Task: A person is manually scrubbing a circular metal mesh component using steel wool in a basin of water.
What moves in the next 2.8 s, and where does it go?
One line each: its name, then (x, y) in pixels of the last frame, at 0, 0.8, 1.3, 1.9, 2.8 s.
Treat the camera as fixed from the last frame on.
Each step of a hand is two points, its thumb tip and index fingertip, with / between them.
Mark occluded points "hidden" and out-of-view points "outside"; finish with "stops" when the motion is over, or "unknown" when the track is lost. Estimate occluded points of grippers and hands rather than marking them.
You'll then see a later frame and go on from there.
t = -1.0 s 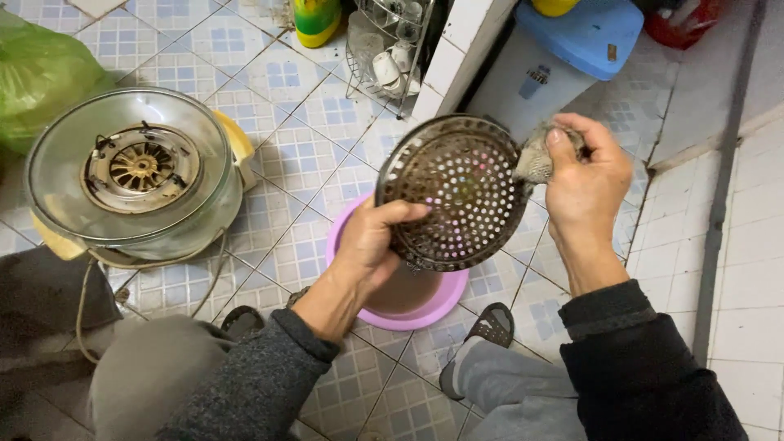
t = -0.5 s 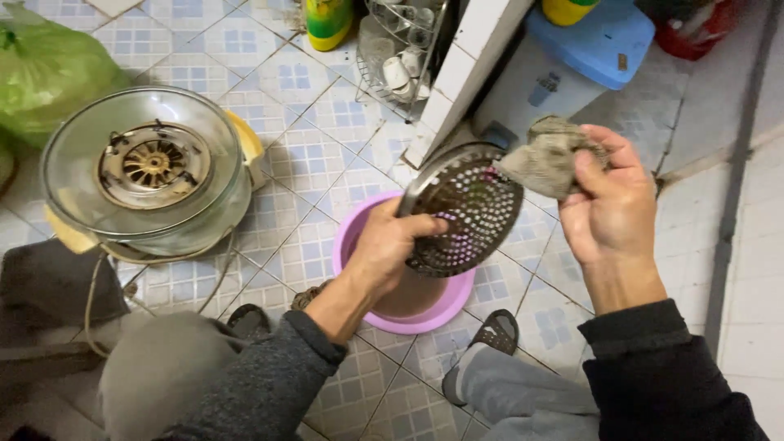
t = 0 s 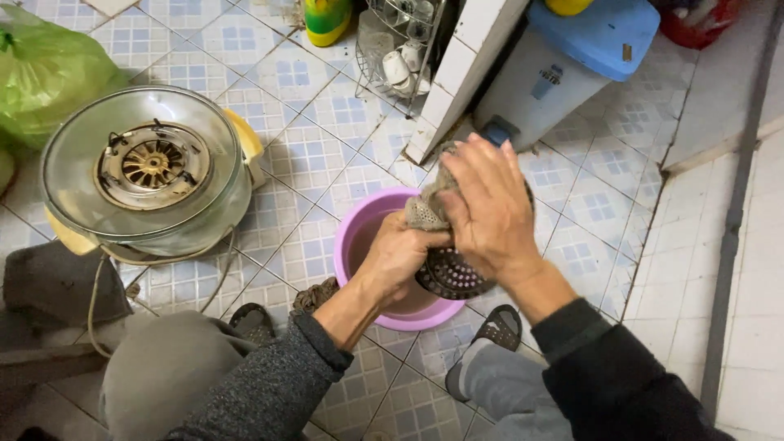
round perforated metal mesh plate: (463, 245) (457, 231) (454, 227) (451, 226) (397, 237)
grey steel wool scrubbing cloth: (434, 200) (459, 178) (476, 163) (523, 172) (466, 213)
left hand: (460, 239)/(456, 221) (447, 231)/(438, 213) (442, 229)/(436, 206) (428, 224)/(424, 195) (396, 225)/(396, 223)
right hand: (451, 188)/(451, 150) (470, 196)/(463, 163) (465, 202)/(441, 183) (519, 180)/(518, 154) (474, 204)/(471, 204)

